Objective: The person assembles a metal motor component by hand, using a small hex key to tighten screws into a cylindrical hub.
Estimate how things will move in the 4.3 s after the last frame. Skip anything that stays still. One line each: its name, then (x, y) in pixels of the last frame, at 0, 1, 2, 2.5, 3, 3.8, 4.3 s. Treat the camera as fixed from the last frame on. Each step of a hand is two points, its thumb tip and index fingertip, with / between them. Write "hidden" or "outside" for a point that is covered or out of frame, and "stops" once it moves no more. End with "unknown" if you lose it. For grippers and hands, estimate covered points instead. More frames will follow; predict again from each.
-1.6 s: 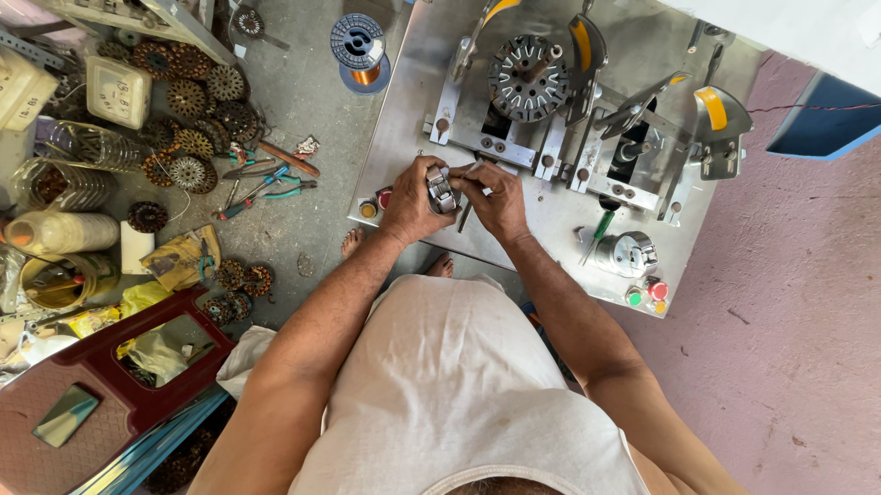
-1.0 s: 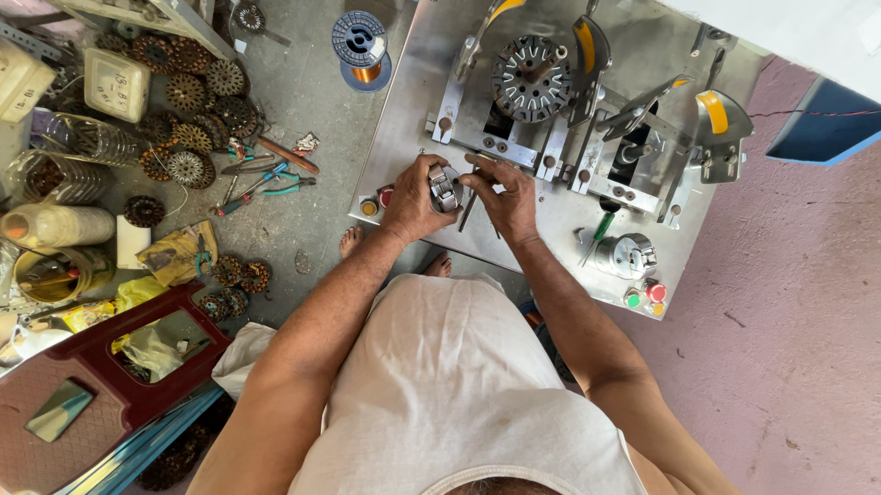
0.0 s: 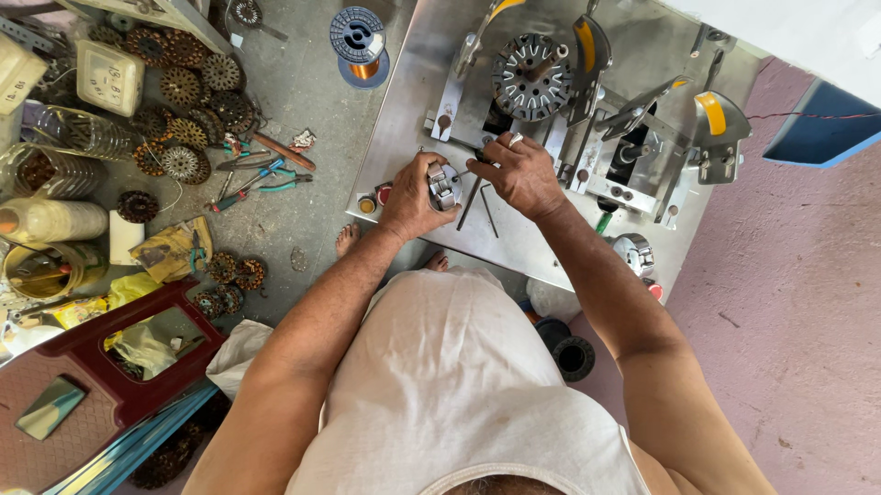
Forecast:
cylindrical metal hub: (443, 186) (447, 189) (442, 195) (445, 203) (443, 203) (451, 199) (423, 169)
small thin hex key: hidden hidden (485, 184) hidden hidden (491, 170) (595, 201)
left hand: (455, 210)/(440, 161) (458, 211)/(443, 164) (446, 218)/(446, 166) (430, 214)/(463, 171) (427, 208)/(458, 161) (447, 215)/(473, 162) (431, 200)/(453, 155)
right hand: (488, 173)/(471, 166) (478, 176)/(462, 168) (461, 229)/(462, 214) (441, 212)/(442, 202) (425, 204)/(428, 212) (455, 219)/(458, 230) (541, 224)/(545, 221)

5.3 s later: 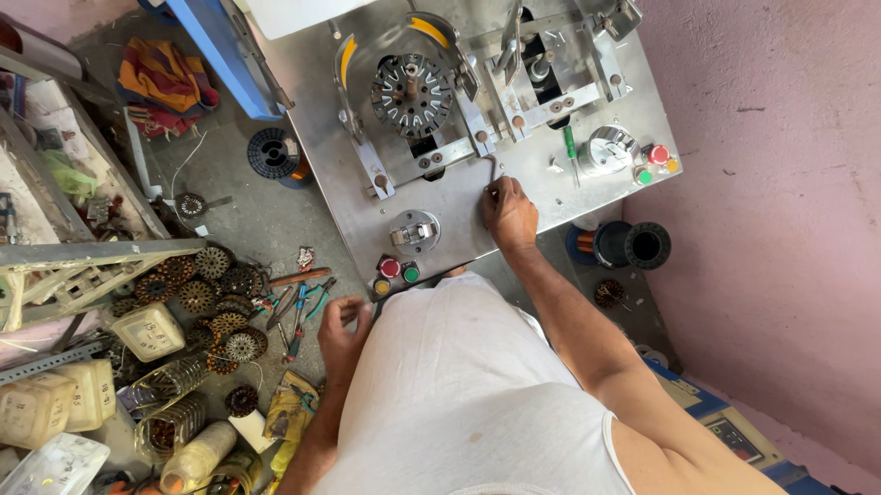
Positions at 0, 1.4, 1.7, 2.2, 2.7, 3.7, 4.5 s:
slotted motor stator with shaft: (412, 95) (412, 95) (412, 95) (412, 95) (412, 95) (351, 111) (362, 55)
large dark hex key: (491, 179) (451, 201) stops
left hand: (369, 309)/(357, 300) (275, 370)/(280, 367) (283, 368)/(287, 360) (296, 384)/(302, 376) (328, 388)/(329, 390) (271, 367)/(278, 376) (331, 204)/(328, 196)
right hand: (487, 193)/(493, 190) (431, 389)/(430, 372) (405, 371)/(409, 361) (424, 368)/(430, 366) (508, 360)/(503, 354) (335, 135)/(355, 100) (359, 32)/(377, 16)

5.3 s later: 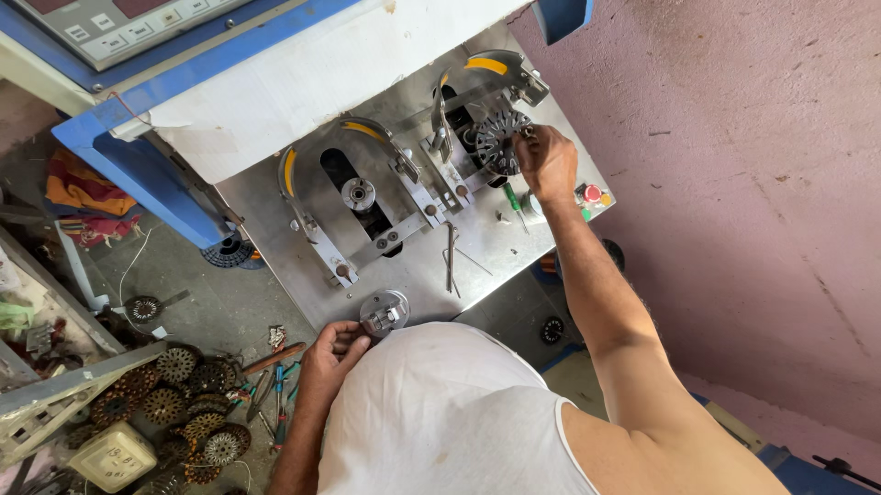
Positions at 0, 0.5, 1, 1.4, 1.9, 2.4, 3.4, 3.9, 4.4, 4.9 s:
cylindrical metal hub: (384, 313) (384, 313) (379, 327) (376, 327) (345, 246) (284, 117) (276, 89) (279, 75) (285, 76) (292, 73)
slotted motor stator with shaft: (505, 142) (513, 160) (470, 99) stops
left hand: (366, 340)/(356, 327) (374, 355)/(362, 336) (366, 351)/(355, 323) (350, 356)/(350, 329) (306, 223)/(344, 229) (247, 86)/(267, 92) (239, 58)/(258, 63) (240, 47)/(254, 53) (248, 54)/(267, 59) (256, 57)/(268, 67)
right hand: (516, 136)/(526, 137) (515, 179)/(534, 151) (389, 355)/(370, 320) (379, 347)/(378, 322) (338, 274)/(353, 240) (304, 120)/(320, 152) (281, 97)/(294, 121) (284, 96)/(293, 120) (288, 96)/(299, 112) (295, 95)/(302, 116)

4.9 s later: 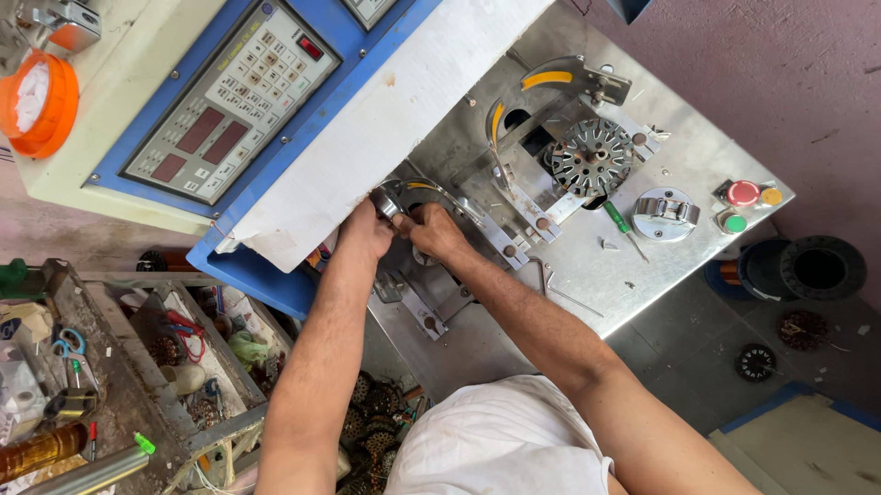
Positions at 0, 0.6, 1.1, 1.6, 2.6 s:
cylindrical metal hub: (387, 203) (400, 220) (400, 220) (400, 220) hidden
left hand: (362, 182)/(374, 182) (392, 265)/(386, 246) (485, 334)/(489, 323) (525, 339)/(527, 325) (337, 247)/(335, 251)
right hand: (394, 215)/(404, 228) (404, 245)/(408, 221) (633, 303)/(637, 290) (610, 273)/(613, 269) (387, 200)/(389, 184)

